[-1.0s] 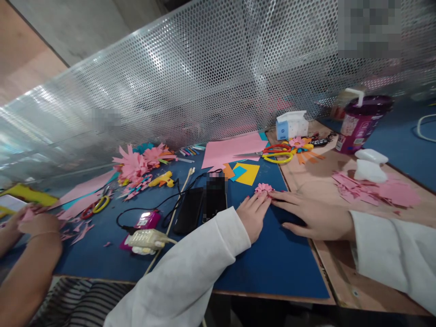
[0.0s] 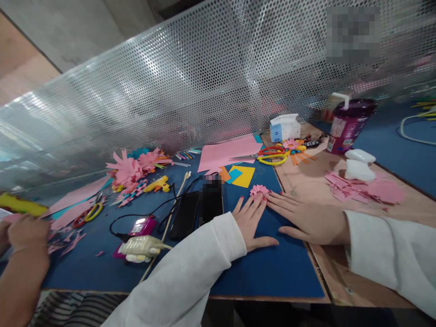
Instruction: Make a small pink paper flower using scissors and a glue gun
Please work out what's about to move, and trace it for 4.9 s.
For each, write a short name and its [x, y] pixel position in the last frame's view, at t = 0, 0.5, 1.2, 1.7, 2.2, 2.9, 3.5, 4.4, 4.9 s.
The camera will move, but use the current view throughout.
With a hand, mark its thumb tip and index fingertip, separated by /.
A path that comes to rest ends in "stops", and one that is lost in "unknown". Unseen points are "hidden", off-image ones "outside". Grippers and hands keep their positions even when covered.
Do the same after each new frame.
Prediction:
small pink paper flower: [259, 191] [258, 190] [258, 191] [258, 190] [257, 188] [256, 186] [254, 183] stops
left hand: [279, 248]/[266, 200] [281, 246]/[265, 196] [281, 248]/[267, 199] [281, 247]/[266, 195] [278, 241]/[262, 196] [273, 229]/[259, 196] stops

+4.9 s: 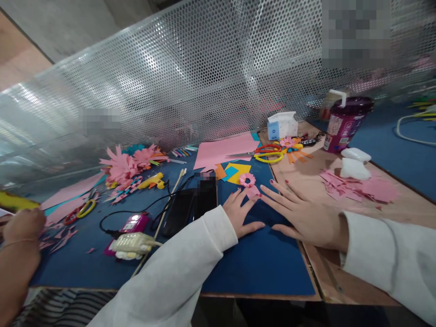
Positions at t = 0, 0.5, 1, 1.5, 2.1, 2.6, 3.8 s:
small pink paper piece: [253, 193] [253, 193] [260, 195] [267, 201] [271, 207] [262, 208] [255, 201]
scissors with red and yellow handles: [261, 153] [261, 153] [261, 153] [261, 153] [261, 153] [261, 153] [266, 166]
left hand: [265, 228]/[258, 198] [265, 227]/[259, 198] [268, 226]/[263, 200] [264, 213]/[270, 206] [264, 212]/[272, 207] [260, 206]/[261, 185] [257, 199]/[252, 197]
right hand: [272, 223]/[260, 198] [273, 223]/[260, 201] [273, 214]/[264, 190] [275, 203]/[264, 193] [274, 201]/[269, 207] [275, 174]/[265, 171] [268, 171]/[271, 170]

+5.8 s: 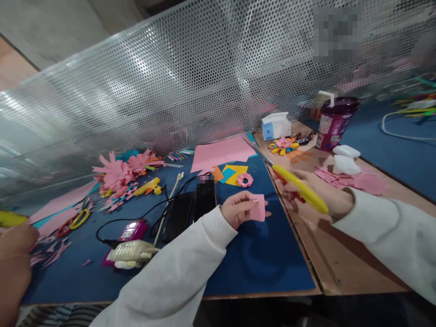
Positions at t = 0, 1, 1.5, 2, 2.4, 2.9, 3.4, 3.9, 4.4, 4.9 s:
small pink paper piece: [256, 207] [238, 190] [237, 190] [242, 192] [244, 192] [246, 195] stops
scissors with red and yellow handles: [281, 174] [276, 213] [275, 213] [277, 215] [279, 216] [278, 216] [279, 218] stops
left hand: [260, 203]/[253, 202] [239, 184]/[241, 185] [239, 184]/[242, 184] [245, 185]/[246, 189] [248, 186]/[247, 189] [248, 188]/[249, 189] [249, 187]/[248, 190] [248, 189]/[250, 190] stops
right hand: [282, 188]/[276, 181] [269, 209]/[267, 236] [269, 216]/[273, 243] [270, 220]/[272, 246] [268, 215]/[274, 246] [269, 216]/[272, 245] [270, 216]/[273, 246] stops

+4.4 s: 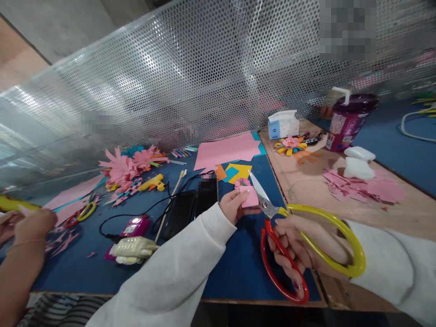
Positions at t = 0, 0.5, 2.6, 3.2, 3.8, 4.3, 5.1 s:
small pink paper piece: [249, 197] [250, 197] [251, 191] [246, 185] [242, 186] stops
left hand: [253, 192]/[255, 193] [254, 192]/[256, 192] [257, 190]/[249, 209] [254, 184]/[252, 203] [248, 185]/[249, 202] [250, 186]/[247, 203] [245, 184]/[243, 198]

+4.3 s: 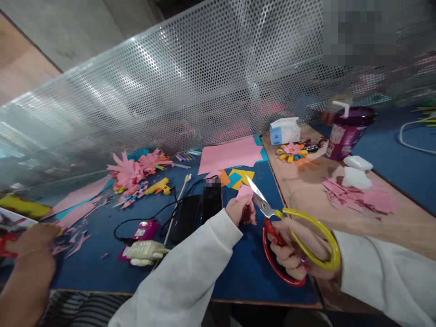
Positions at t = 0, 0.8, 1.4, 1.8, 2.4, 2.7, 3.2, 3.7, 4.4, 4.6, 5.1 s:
small pink paper piece: [245, 193] [244, 191] [245, 191] [244, 192] [243, 191] [242, 189] [241, 189] [242, 189] [241, 205] [245, 205] [254, 208]
scissors with red and yellow handles: [283, 225] [286, 228] [288, 233] [289, 235] [288, 235] [289, 235] [289, 237] [286, 215] [282, 194] stops
thin pink paper offcut: hidden hidden hidden hidden hidden hidden hidden [250, 195] [256, 203] [259, 206] [276, 198]
left hand: [253, 193]/[251, 210] [249, 191]/[247, 205] [249, 191]/[246, 204] [249, 192]/[244, 203] [247, 189]/[242, 199] [244, 186]/[245, 192] [243, 186]/[242, 189] [241, 186]/[242, 191] [245, 205]/[236, 215] [246, 205]/[239, 216] [259, 209]/[256, 218]
right hand: [270, 225]/[278, 241] [270, 227]/[282, 245] [271, 230]/[279, 252] [272, 232]/[281, 254] [274, 233]/[281, 255] [271, 234]/[281, 255] [276, 233]/[285, 256] unknown

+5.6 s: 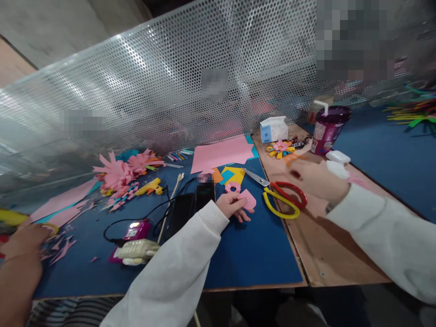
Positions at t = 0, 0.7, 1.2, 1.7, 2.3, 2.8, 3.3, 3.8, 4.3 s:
small pink paper piece: [247, 201] [258, 214] [260, 220] [233, 187] [233, 190] [234, 191] stops
scissors with red and yellow handles: [274, 191] [267, 189] [255, 185] [273, 177] [271, 216] [272, 220] stops
left hand: [254, 200]/[246, 204] [261, 215]/[266, 212] [265, 220]/[266, 227] [236, 185]/[237, 191] [235, 188]/[235, 187] [237, 190]/[237, 189] stops
right hand: [281, 183]/[287, 187] [267, 190]/[278, 197] [259, 199]/[262, 182] [271, 187]/[272, 186] [264, 227]/[266, 235] [266, 231]/[270, 235] [265, 229]/[275, 232] stops

